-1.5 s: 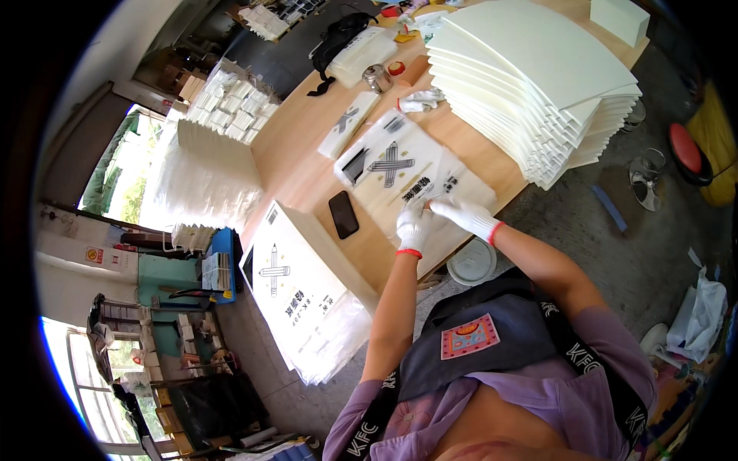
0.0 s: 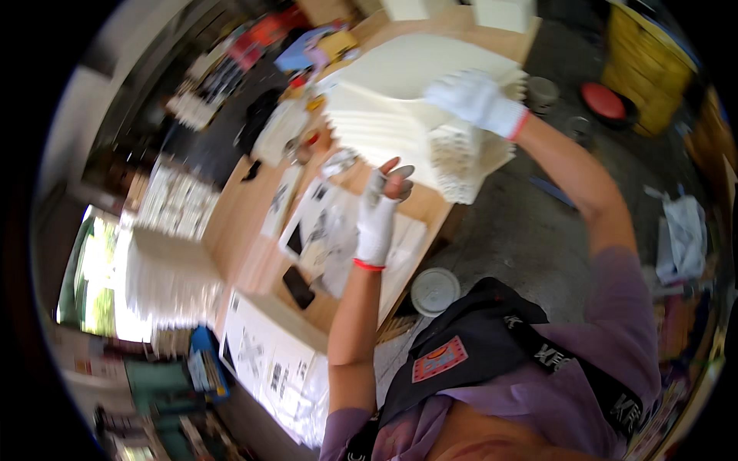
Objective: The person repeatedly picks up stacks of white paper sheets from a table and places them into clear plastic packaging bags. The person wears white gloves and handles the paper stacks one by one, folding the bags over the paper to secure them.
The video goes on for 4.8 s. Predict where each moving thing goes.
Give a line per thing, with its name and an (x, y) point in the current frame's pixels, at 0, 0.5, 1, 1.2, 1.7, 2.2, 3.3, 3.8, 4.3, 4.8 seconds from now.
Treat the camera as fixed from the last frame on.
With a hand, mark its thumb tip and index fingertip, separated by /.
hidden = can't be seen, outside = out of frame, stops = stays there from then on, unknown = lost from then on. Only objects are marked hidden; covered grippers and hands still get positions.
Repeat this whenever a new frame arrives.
clear printed plastic bag: (337, 236) (337, 236) (337, 236) (321, 252) (316, 274) (332, 255) (362, 275) (367, 282) (357, 286) (259, 368)
stack of white paper sheets: (415, 71) (399, 177) (417, 219) (407, 245) (409, 263) (371, 251) (368, 273) (372, 281) (363, 282) (261, 366)
left hand: (392, 175)/(392, 162) (349, 219)/(359, 203) (353, 287)/(310, 279) (340, 278)/(319, 265) (399, 302)/(399, 285) (406, 270)/(407, 257) (392, 345)/(388, 353) (411, 375)/(407, 376) (371, 331)/(352, 334) (289, 423)/(280, 421)
right hand: (442, 102)/(434, 98) (470, 167)/(457, 138) (458, 251)/(453, 237) (463, 264)/(462, 252) (435, 255)/(437, 255) (392, 276)/(385, 268) (471, 287)/(482, 287) (433, 269)/(431, 275) (435, 268)/(429, 272) (311, 352)/(324, 333)

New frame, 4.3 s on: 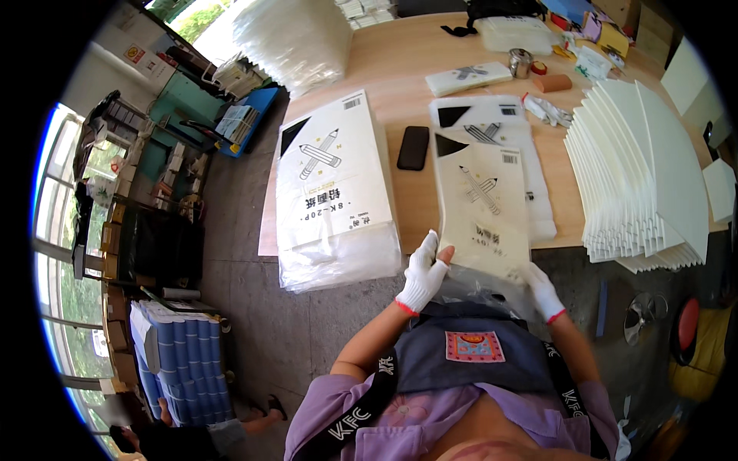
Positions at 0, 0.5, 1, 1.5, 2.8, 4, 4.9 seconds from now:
clear printed plastic bag: (482, 210) (327, 172) stops
stack of white paper sheets: (482, 210) (327, 172) stops
clear printed plastic bag: (490, 129) (490, 129) (490, 129) (494, 164) (504, 149) (511, 157) (503, 165)
stack of white paper sheets: (663, 161) (663, 161) (663, 161) (663, 161) (663, 161) (610, 201) (506, 226)
left hand: (445, 249)/(424, 231) (283, 236)/(276, 226) (275, 240)/(269, 228) (494, 229)/(492, 219) (517, 170)/(524, 161) (575, 189)/(583, 188) (479, 165)/(482, 146)
right hand: (527, 265)/(517, 260) (381, 207)/(405, 205) (373, 262)/(363, 226) (478, 290)/(477, 281) (489, 193)/(493, 186) (651, 262)/(673, 240) (546, 283)/(556, 283)

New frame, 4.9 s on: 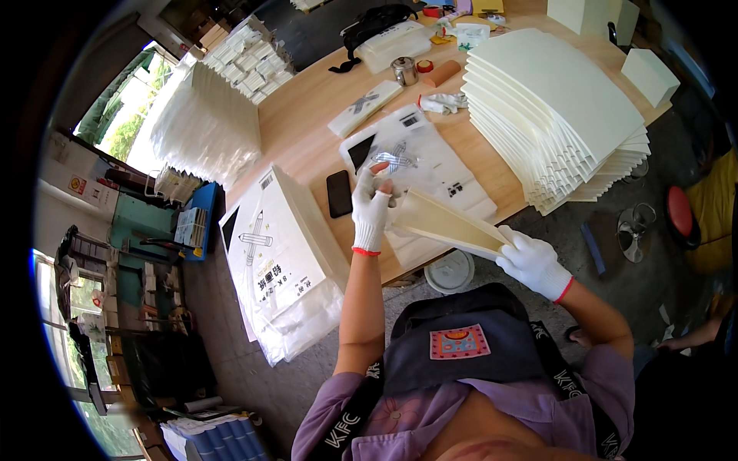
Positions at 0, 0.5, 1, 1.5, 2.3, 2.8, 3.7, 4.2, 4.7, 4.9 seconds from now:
clear printed plastic bag: (409, 175) (400, 184) (412, 181) (421, 190) (426, 206) (412, 213) (271, 227) (267, 246) stops
stack of white paper sheets: (450, 225) (465, 235) (436, 192) (439, 229) (427, 207) (412, 214) (274, 225) (267, 246) stops
clear printed plastic bag: hidden hidden hidden hidden (389, 134) (389, 134) (389, 134) (389, 134) (413, 178) (414, 176)
left hand: (390, 186)/(386, 167) (448, 278)/(459, 271) (463, 237)/(476, 228) (396, 255)/(392, 254) (399, 285)/(393, 286) (386, 325)/(382, 326) (255, 315)/(257, 308) (287, 342)/(282, 334) (445, 228)/(436, 225) (444, 221)/(440, 221)
right hand: (502, 259)/(512, 254) (491, 234)/(488, 235) (459, 226)/(455, 215) (479, 213)/(488, 213) (499, 286)/(505, 290) (473, 239)/(470, 247) (357, 246)/(363, 253) (376, 269)/(389, 275) (476, 273)/(474, 281) (477, 275)/(475, 283)

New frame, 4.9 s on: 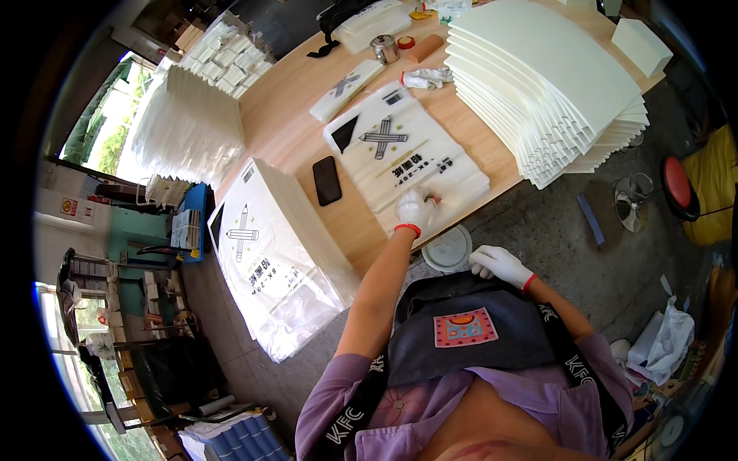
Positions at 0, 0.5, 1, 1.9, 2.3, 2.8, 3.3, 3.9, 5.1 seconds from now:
clear printed plastic bag: (400, 158) (387, 158) (383, 168) (395, 163) (395, 163) (395, 163) (395, 163) (390, 181) (419, 207)
stack of white paper sheets: (553, 58) (553, 58) (553, 58) (566, 57) (557, 79) (528, 145) (521, 169) (473, 213) (426, 221)
left hand: (435, 201)/(431, 201) (423, 172)/(421, 165) (447, 173)/(448, 161) (489, 161)/(478, 131) (513, 126)/(529, 127) (482, 210)/(464, 170) (459, 204)/(437, 169) (461, 259)/(466, 248) (399, 294)/(392, 303)
right hand: (474, 255)/(472, 263) (446, 166)/(445, 161) (456, 162)/(456, 155) (593, 139)/(594, 114) (566, 164)/(570, 145) (561, 203)/(567, 164) (546, 228)/(550, 222) (499, 221)/(499, 221) (504, 267)/(511, 267)

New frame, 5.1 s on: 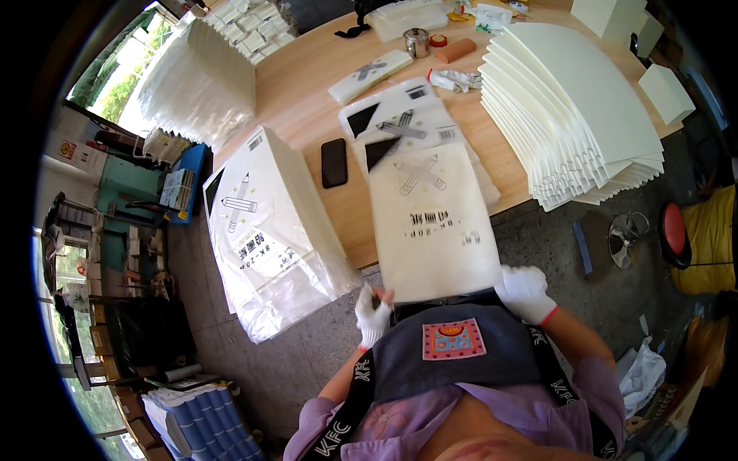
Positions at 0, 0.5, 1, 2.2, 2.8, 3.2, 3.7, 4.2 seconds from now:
clear printed plastic bag: (429, 205) (431, 192) (417, 194) (249, 220) stops
stack of white paper sheets: (432, 221) (431, 193) (418, 194) (249, 220) stops
clear printed plastic bag: (398, 115) (398, 115) (398, 115) (415, 153) (421, 148) (420, 151) (426, 149) (435, 155)
left hand: (391, 289)/(383, 297) (401, 313)/(394, 311) (402, 263)/(402, 261) (440, 209)/(432, 209) (428, 179)/(427, 181) (423, 153)/(424, 142) (426, 173)/(409, 141) (531, 163)/(531, 148)
right hand: (500, 279)/(506, 281) (508, 278)/(514, 280) (469, 241)/(460, 239) (461, 271)/(465, 277) (441, 181)/(438, 188) (454, 197)/(460, 206) (454, 205)/(451, 190) (609, 156)/(610, 141)

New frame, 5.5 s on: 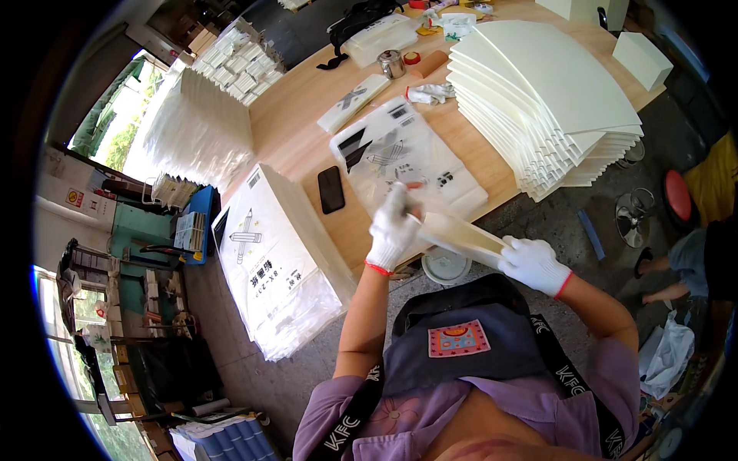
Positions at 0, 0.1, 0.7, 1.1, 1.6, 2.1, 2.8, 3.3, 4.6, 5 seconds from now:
clear printed plastic bag: (401, 167) (396, 176) (401, 174) (406, 196) (421, 228) (420, 205) (255, 246) stops
stack of white paper sheets: (461, 236) (475, 236) (441, 199) (431, 232) (422, 232) (421, 205) (255, 246) stops
clear printed plastic bag: hidden hidden hidden hidden (369, 141) (369, 141) (369, 141) (369, 141) (405, 162) (400, 161)
left hand: (418, 209)/(416, 189) (438, 234)/(439, 213) (453, 220)/(458, 214) (402, 265)/(397, 263) (412, 304)/(402, 310) (398, 276)/(397, 274) (252, 325)/(252, 326) (413, 277)/(410, 277) (409, 164)/(411, 153) (400, 178)/(375, 154)
right hand: (503, 263)/(512, 258) (497, 252)/(502, 248) (441, 235)/(441, 216) (484, 223)/(491, 223) (494, 284)/(504, 285) (493, 238)/(491, 235) (306, 258)/(334, 263) (451, 263)/(454, 273) (404, 195)/(411, 186) (456, 199)/(450, 185)

